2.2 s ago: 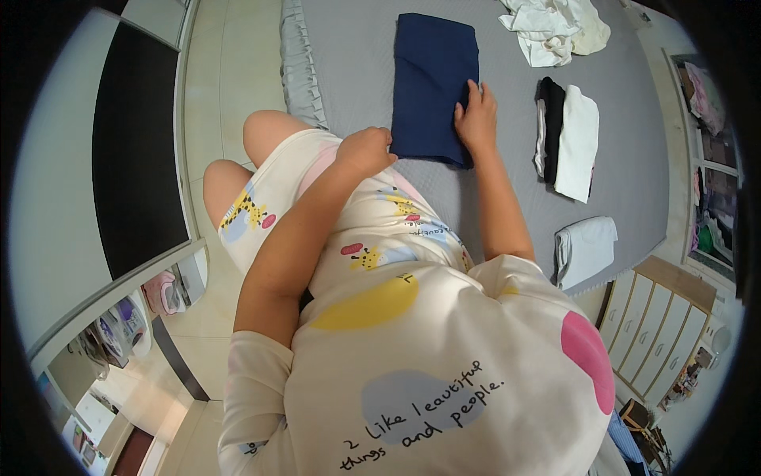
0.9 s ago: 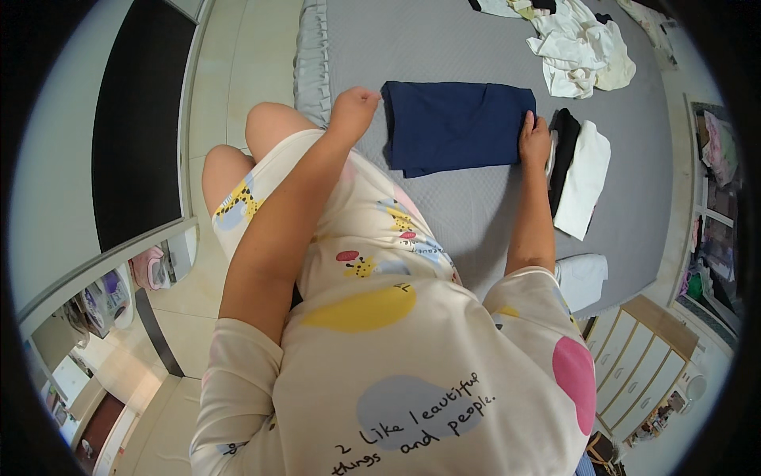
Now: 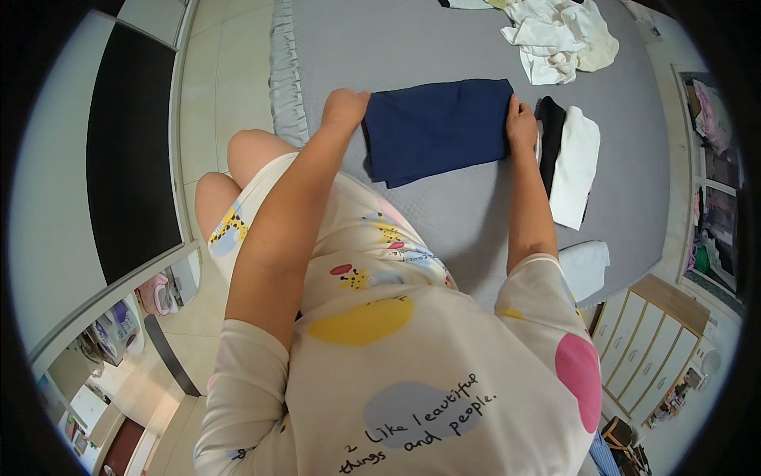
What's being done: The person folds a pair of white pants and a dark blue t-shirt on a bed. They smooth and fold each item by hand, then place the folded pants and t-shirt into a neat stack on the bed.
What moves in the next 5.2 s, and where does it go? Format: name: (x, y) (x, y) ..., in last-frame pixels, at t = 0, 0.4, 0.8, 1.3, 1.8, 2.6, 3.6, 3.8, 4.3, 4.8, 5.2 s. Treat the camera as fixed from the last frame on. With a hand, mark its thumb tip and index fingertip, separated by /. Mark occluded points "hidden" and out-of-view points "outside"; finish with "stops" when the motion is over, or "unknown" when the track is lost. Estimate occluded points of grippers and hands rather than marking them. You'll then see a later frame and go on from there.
dark blue garment: (436, 129) (436, 129) (432, 131) (432, 131) (430, 131) (433, 130) (433, 130) (433, 130) (428, 142) (430, 150) (422, 150)
left hand: (365, 92)/(354, 103) (357, 93)/(353, 102) (348, 100)/(348, 112) (353, 94)/(348, 115) (348, 100)/(344, 105) (404, 111)/(397, 83) (390, 142)/(370, 101) (386, 147)/(367, 104) (381, 140)/(360, 118) (385, 137)/(378, 127) (376, 121)/(373, 122)
right hand: (512, 95)/(515, 107) (499, 75)/(504, 85) (500, 78)/(504, 86) (502, 80)/(505, 88) (505, 81)/(504, 87) (459, 92)/(474, 75) (496, 112)/(516, 103) (497, 118)/(517, 112) (500, 147)/(508, 140) (504, 166)/(495, 163) (492, 172)/(489, 172)

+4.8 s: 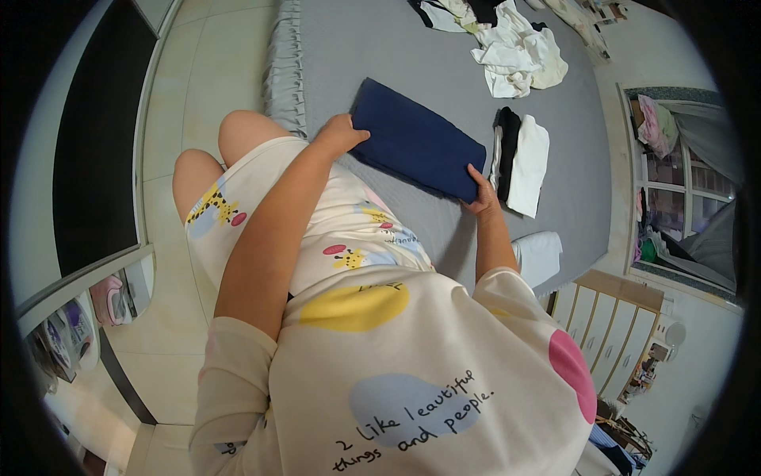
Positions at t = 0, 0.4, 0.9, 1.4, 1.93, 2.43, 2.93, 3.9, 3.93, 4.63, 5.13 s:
dark blue garment: (417, 140) (413, 139) (409, 140) (441, 152) (584, 213) (555, 212) (551, 205) (541, 175) (538, 174) (538, 168) (541, 166)
left hand: (365, 135)/(357, 126) (362, 117)/(356, 121) (345, 114)/(341, 112) (333, 111)/(332, 111) (329, 108)/(330, 110) stops
right hand: (469, 165)/(459, 165) (458, 170)/(454, 172) (445, 172)/(435, 169) (489, 170)/(484, 157) (561, 177)/(557, 165) (532, 176)/(528, 164) (528, 181)/(525, 169) (528, 205)/(528, 201) (519, 209)/(519, 206) (519, 200)/(518, 197) (525, 196)/(524, 193)

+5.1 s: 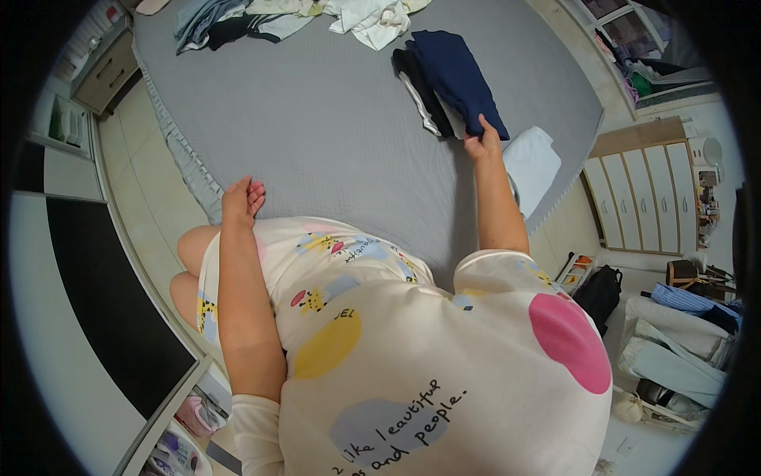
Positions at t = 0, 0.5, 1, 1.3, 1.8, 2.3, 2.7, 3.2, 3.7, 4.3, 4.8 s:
dark blue garment: (458, 81) (458, 88) (458, 87) (458, 86) (463, 54) (406, 58) (349, 137) (300, 141) (302, 131) (310, 139) (297, 138)
left hand: (247, 177)/(251, 178) (249, 178)/(251, 178) (249, 177)/(252, 177) (250, 177)/(252, 178) (251, 177)/(253, 177) (261, 168)/(259, 164) (294, 136)/(330, 134) (259, 164)/(285, 157) (261, 167)/(284, 164) (296, 161)/(287, 157) (231, 154)/(223, 156)
right hand: (478, 115)/(477, 113) (471, 128)/(474, 131) (473, 128)/(477, 130) (474, 126)/(476, 128) (492, 47)/(491, 46) (472, 24)/(467, 23) (333, 56)/(330, 61) (300, 155)/(302, 124) (290, 159)/(290, 146) (342, 103)/(326, 111) (380, 102)/(372, 105)

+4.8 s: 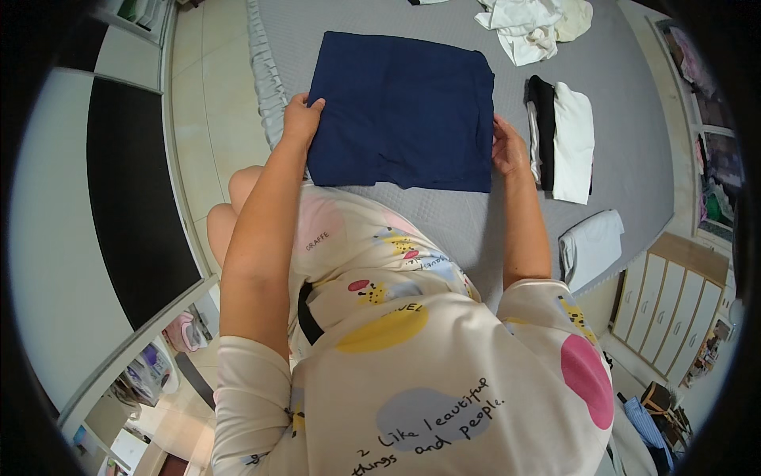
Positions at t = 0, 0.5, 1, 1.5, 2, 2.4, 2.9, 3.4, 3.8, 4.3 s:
dark blue garment: (402, 113) (404, 110) (398, 109) (394, 111) (396, 111) (396, 111) (394, 109) (400, 70) stops
left hand: (323, 100)/(313, 96) (392, 116)/(365, 92) (299, 85)/(290, 78) (269, 119)/(270, 101) (261, 130)/(291, 106) (267, 138)/(297, 121) (270, 132)/(283, 115) (300, 54)/(286, 62) (283, 66)/(272, 76) (274, 75)/(268, 87)
right hand: (498, 118)/(488, 115) (479, 108)/(498, 109) (488, 102)/(502, 103) (517, 130)/(521, 116) (519, 157)/(498, 137) (509, 163)/(493, 145) (511, 132)/(505, 132) (505, 84)/(513, 94) (510, 92)/(520, 104) (515, 105)/(529, 101)

